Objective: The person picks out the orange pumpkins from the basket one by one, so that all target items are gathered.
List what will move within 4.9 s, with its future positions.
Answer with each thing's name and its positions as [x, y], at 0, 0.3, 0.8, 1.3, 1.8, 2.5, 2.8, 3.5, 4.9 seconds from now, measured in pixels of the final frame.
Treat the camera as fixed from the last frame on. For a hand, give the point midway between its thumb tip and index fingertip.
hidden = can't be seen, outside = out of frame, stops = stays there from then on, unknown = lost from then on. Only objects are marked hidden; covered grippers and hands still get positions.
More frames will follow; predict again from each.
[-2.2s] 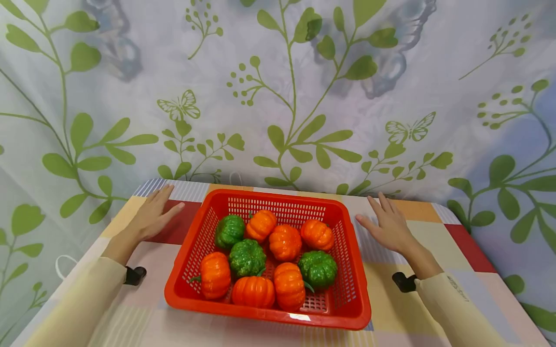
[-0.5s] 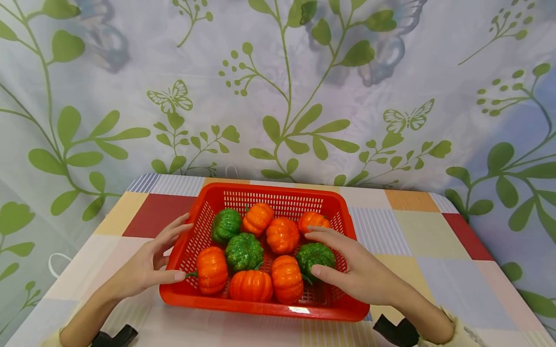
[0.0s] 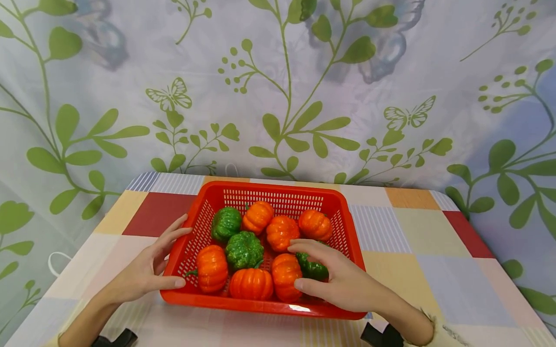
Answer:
small orange pumpkin: [287, 278] [287, 278] [287, 278] [287, 278] [286, 277] [288, 276] [288, 276] [288, 275] [321, 259]
right hand: [294, 266] [289, 270] [285, 266] [284, 270] [286, 271] [287, 268] [286, 268] [285, 264] [324, 251]

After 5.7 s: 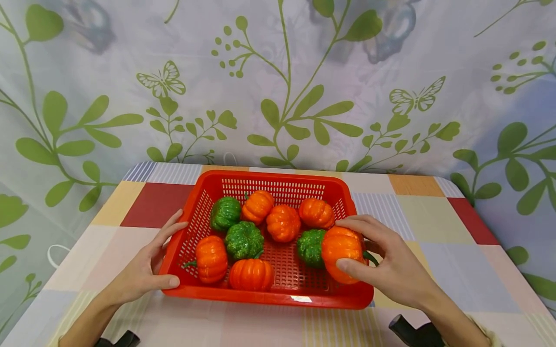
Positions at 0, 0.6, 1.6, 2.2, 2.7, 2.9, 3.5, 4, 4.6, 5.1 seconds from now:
small orange pumpkin: [343, 254] [368, 245] [393, 231] [390, 228] stops
right hand: [340, 243] [366, 240] [389, 228] [387, 222] [385, 221] [385, 223] [385, 223] [388, 223] stops

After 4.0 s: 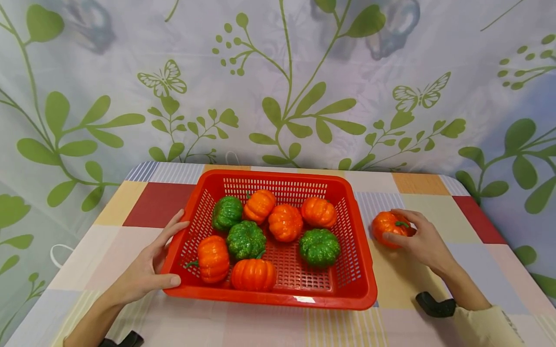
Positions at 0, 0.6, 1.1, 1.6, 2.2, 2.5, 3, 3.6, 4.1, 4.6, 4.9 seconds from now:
right hand: [392, 223] [392, 222] [396, 220] [396, 215] [362, 232] [334, 249] [297, 260] [261, 264] [260, 264] [258, 265] [260, 271]

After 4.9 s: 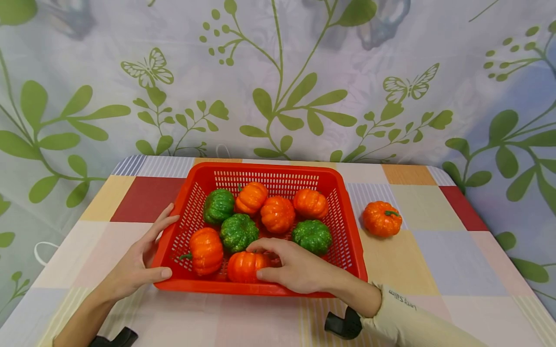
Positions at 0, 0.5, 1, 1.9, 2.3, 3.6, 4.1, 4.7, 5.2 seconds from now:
small orange pumpkin: [249, 267] [251, 267] [250, 265] [253, 261] [259, 258] [314, 244] [329, 248] [366, 244] [399, 239]
right hand: [253, 264] [256, 263] [254, 264] [256, 263] [261, 257] [316, 245] [332, 250] [371, 244] [404, 239]

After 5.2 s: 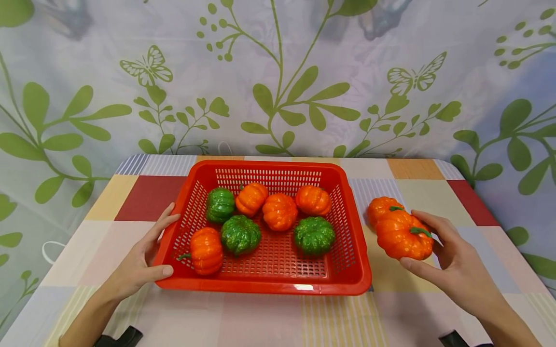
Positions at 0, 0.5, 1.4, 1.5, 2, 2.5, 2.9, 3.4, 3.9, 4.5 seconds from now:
small orange pumpkin: [404, 236] [422, 230] [435, 218] [433, 218] [426, 220] stops
right hand: [409, 237] [428, 229] [441, 215] [440, 214] [432, 216] [431, 217] [430, 216] [431, 215] [443, 215] [434, 213]

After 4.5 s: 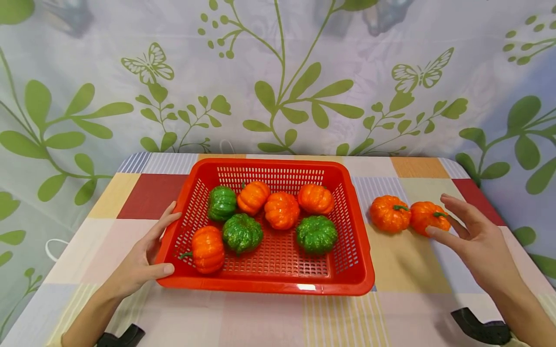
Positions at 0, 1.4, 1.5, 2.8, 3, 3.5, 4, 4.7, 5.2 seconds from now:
right hand: [439, 212] [290, 241] [275, 248] [195, 241] [198, 248] [206, 246] [208, 251] [204, 245] [210, 247]

